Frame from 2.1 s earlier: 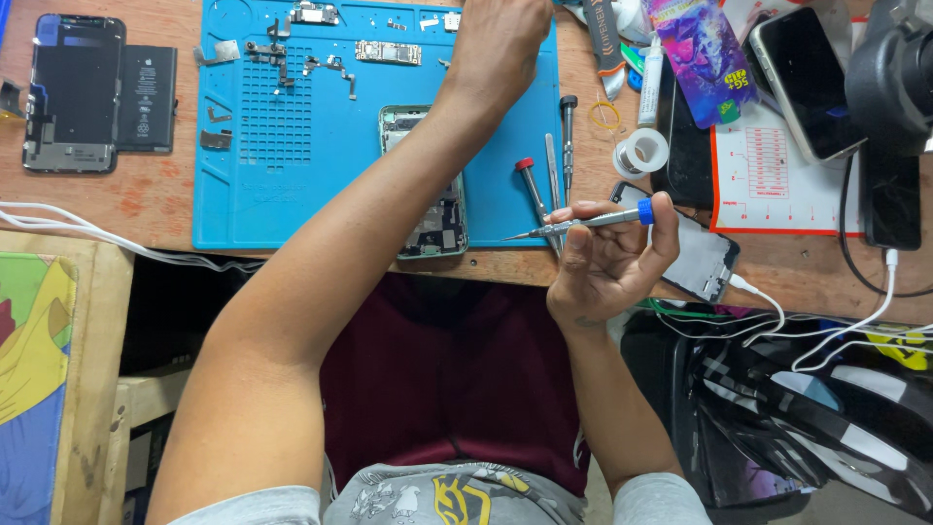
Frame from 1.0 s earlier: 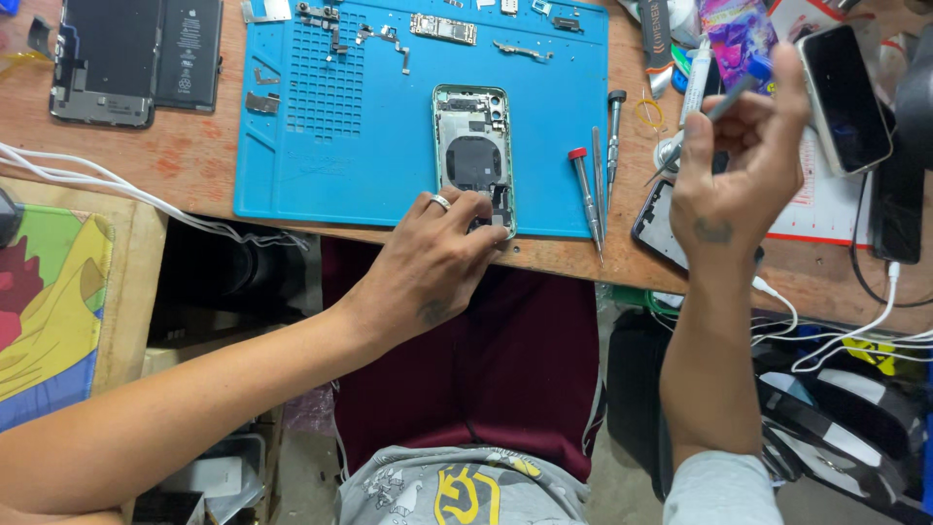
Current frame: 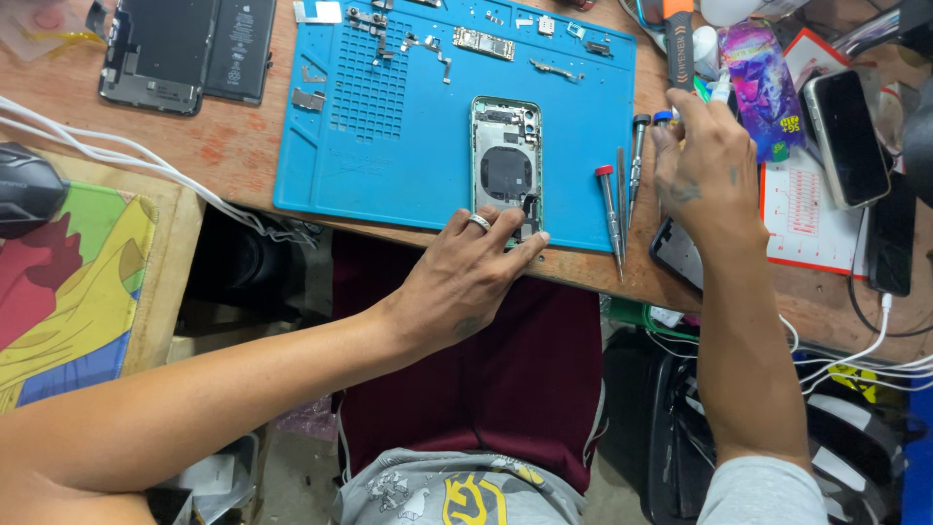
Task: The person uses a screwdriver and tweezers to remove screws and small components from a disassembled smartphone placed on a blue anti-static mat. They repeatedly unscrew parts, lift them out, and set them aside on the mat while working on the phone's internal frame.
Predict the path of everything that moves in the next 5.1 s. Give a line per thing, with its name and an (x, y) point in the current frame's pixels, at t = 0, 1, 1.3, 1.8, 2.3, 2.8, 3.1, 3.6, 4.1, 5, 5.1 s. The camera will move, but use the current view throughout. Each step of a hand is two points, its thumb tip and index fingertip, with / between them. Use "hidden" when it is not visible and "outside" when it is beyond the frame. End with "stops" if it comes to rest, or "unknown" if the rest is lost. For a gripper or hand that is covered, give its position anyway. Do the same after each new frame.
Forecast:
blue-capped precision screwdriver: (662, 125) (661, 168) stops
black-capped precision screwdriver: (636, 165) (660, 226) (582, 247) (585, 246) (579, 247) (573, 245) (578, 246) (576, 246) (579, 245) stops
left hand: (502, 267)/(540, 231) (505, 259)/(532, 232) (509, 261)/(523, 238) (508, 258)/(523, 239) (503, 257)/(531, 213) (505, 256)/(533, 216) (500, 255)/(530, 222) (515, 255)/(524, 239) stops
right hand: (656, 136)/(671, 95) (628, 222)/(671, 202) (574, 250)/(616, 214) (569, 247)/(608, 208) (548, 250)/(586, 214) (556, 253)/(584, 211) (554, 248)/(588, 212) (561, 254)/(590, 215) (552, 258)/(593, 209) (560, 247)/(606, 202) (563, 247)/(610, 201)

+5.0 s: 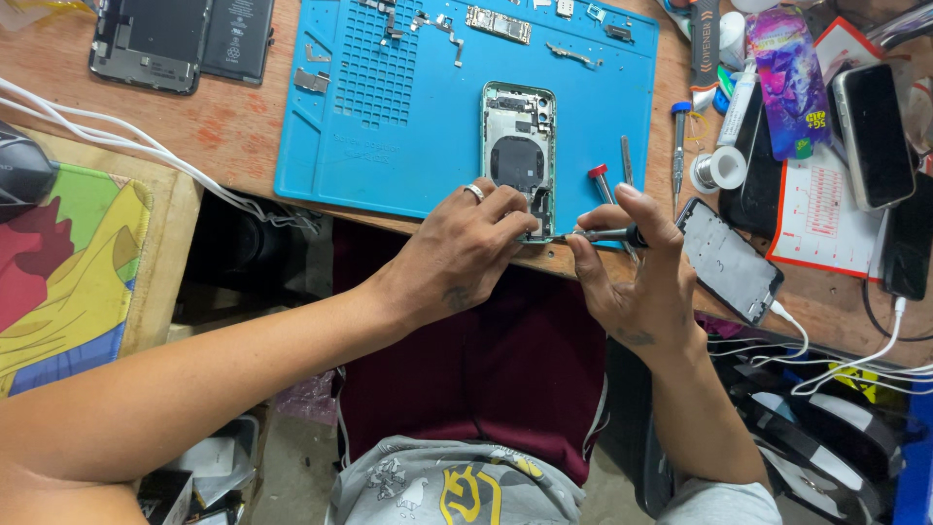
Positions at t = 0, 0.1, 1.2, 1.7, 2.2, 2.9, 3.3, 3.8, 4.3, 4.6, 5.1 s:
black-capped precision screwdriver: (598, 235) (596, 235) (606, 240) (683, 238) (688, 247) stops
left hand: (520, 246)/(532, 226) (519, 246)/(532, 227) (531, 247)/(522, 235) (563, 167)/(559, 162) (626, 58)/(631, 67) (608, 62)/(631, 61) (613, 64)/(630, 68) (621, 50)/(645, 48) (540, 259)/(520, 214) (539, 255)/(529, 221) (529, 229)/(518, 225)
right hand: (572, 239)/(625, 194) (574, 239)/(629, 193) (582, 245)/(671, 197) (669, 235)/(762, 226) (666, 242)/(757, 232) (667, 246)/(758, 236) (665, 246)/(758, 236) (667, 247)/(753, 239) (666, 252)/(755, 241) (675, 246)/(761, 244) (674, 247)/(762, 242)

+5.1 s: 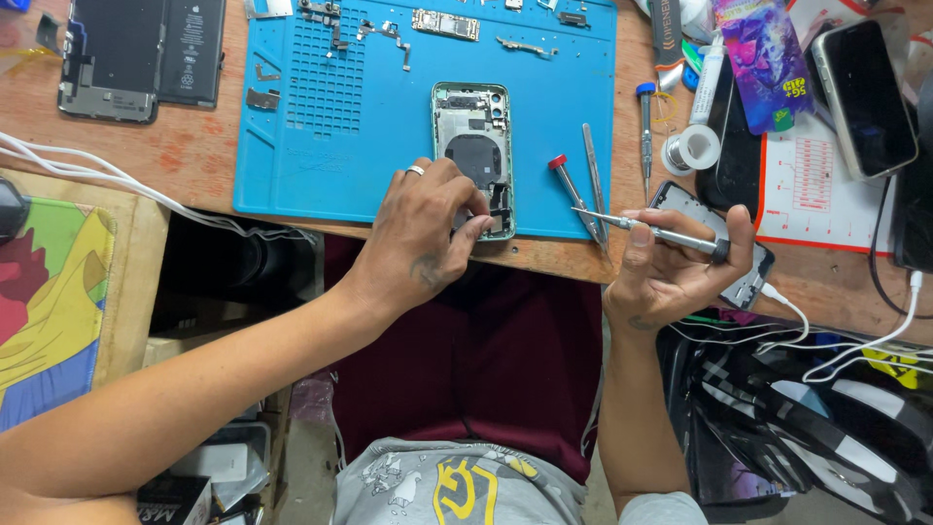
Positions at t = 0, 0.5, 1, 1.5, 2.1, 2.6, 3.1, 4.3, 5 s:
black-capped precision screwdriver: (655, 232) (677, 235) (585, 275) (581, 223) (623, 50) (625, 51) (629, 63) (628, 148) (629, 142)
small black phone speaker module: hidden (503, 195) (524, 274) (544, 232) (592, 76) (592, 69) stops
left hand: (485, 222)/(475, 218) (491, 194)/(480, 196) (503, 274)/(492, 267) (490, 257)/(484, 246) (445, 205)/(443, 199) (452, 209)/(447, 205) (446, 224)/(450, 204) (452, 258)/(444, 208) (453, 254)/(449, 214)
right hand: (645, 229)/(737, 216) (693, 227)/(789, 213) (542, 293)/(559, 256) (567, 231)/(581, 227) (607, 58)/(619, 58) (606, 50)/(620, 50) (607, 66)/(618, 58) (623, 155)/(641, 124) (623, 152)/(641, 126)

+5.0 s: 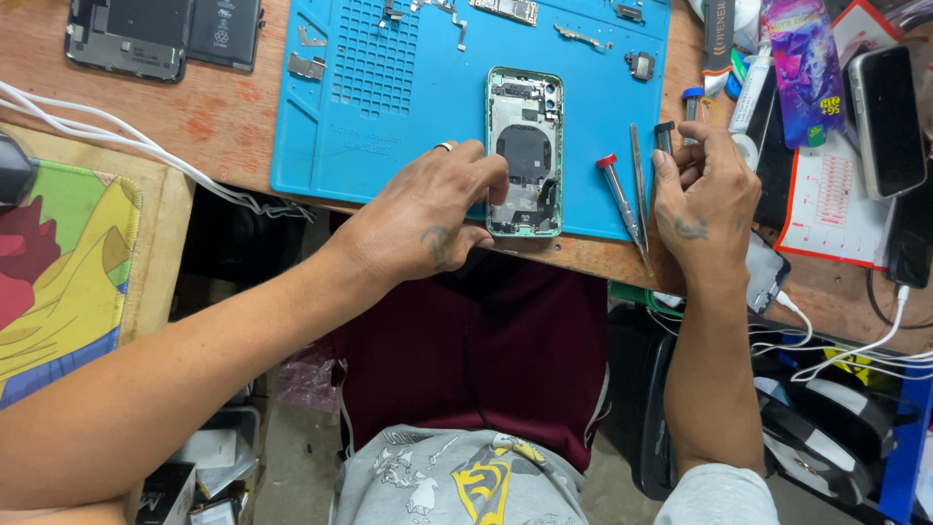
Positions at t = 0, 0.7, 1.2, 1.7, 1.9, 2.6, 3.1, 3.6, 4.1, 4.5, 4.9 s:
black-capped precision screwdriver: (665, 146) (656, 147) (672, 150) (495, 220) (484, 221) (460, 222) (608, 159) (638, 154) (637, 149) (647, 139) (624, 152)
right hand: (658, 155)/(679, 131) (654, 159)/(678, 129) (690, 149)/(763, 95) (582, 232)/(630, 204) (560, 234)/(599, 213) (524, 227)/(565, 203) (673, 152)/(734, 109) (700, 148)/(761, 87) (676, 157)/(698, 108) (673, 152)/(692, 118) (668, 159)/(684, 128)

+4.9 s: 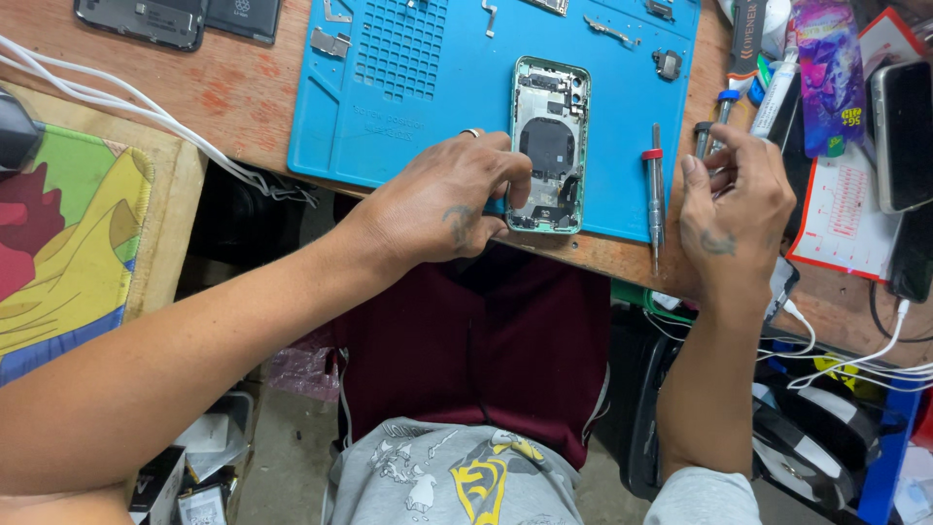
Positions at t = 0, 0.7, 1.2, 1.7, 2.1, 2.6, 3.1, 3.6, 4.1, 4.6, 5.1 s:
red-capped precision screwdriver: (655, 209) (650, 181) (658, 191) (585, 218) (578, 219) (559, 222) (551, 234) (551, 232) (559, 231) (558, 229) (586, 225)
right hand: (692, 163)/(712, 134) (642, 196)/(663, 191) (651, 190)/(706, 167) (559, 225)/(625, 188) (551, 223)/(614, 192) (539, 227)/(586, 210) (524, 254)/(550, 243) (539, 242)/(565, 230) (568, 236)/(590, 210) (558, 233)/(591, 210) (597, 231)/(653, 201)

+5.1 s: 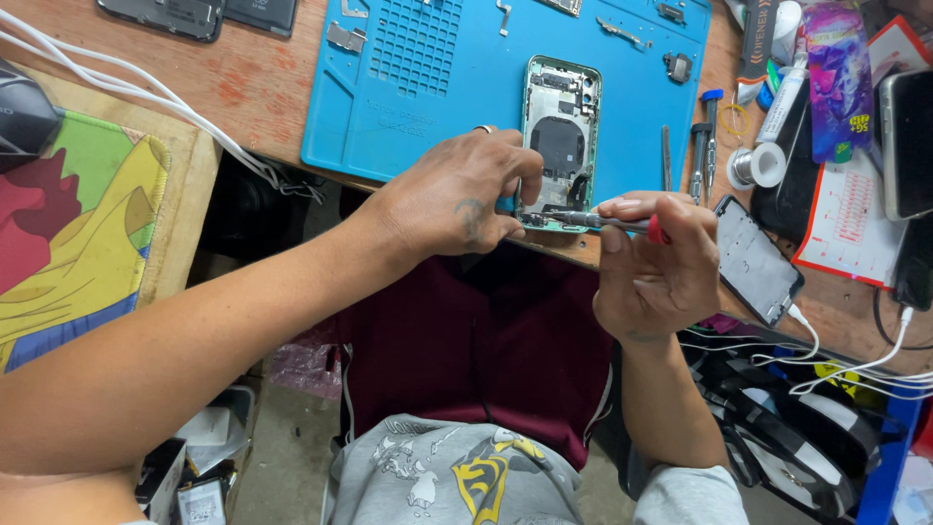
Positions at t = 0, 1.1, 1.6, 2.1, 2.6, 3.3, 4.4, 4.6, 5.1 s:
red-capped precision screwdriver: (601, 222) (734, 244) (723, 247) (734, 246) (731, 245) (723, 246) stops
left hand: (519, 240)/(522, 200) (571, 170)/(560, 165) (647, 87)/(653, 99) (644, 91)/(653, 92) (642, 108)/(647, 106) (649, 100)/(650, 100) (635, 97)/(636, 93) stops
right hand: (610, 230)/(667, 200) (734, 246)/(806, 236) (719, 255)/(788, 244) (729, 251)/(802, 239) (731, 246)/(801, 235) (725, 249)/(794, 238) stops

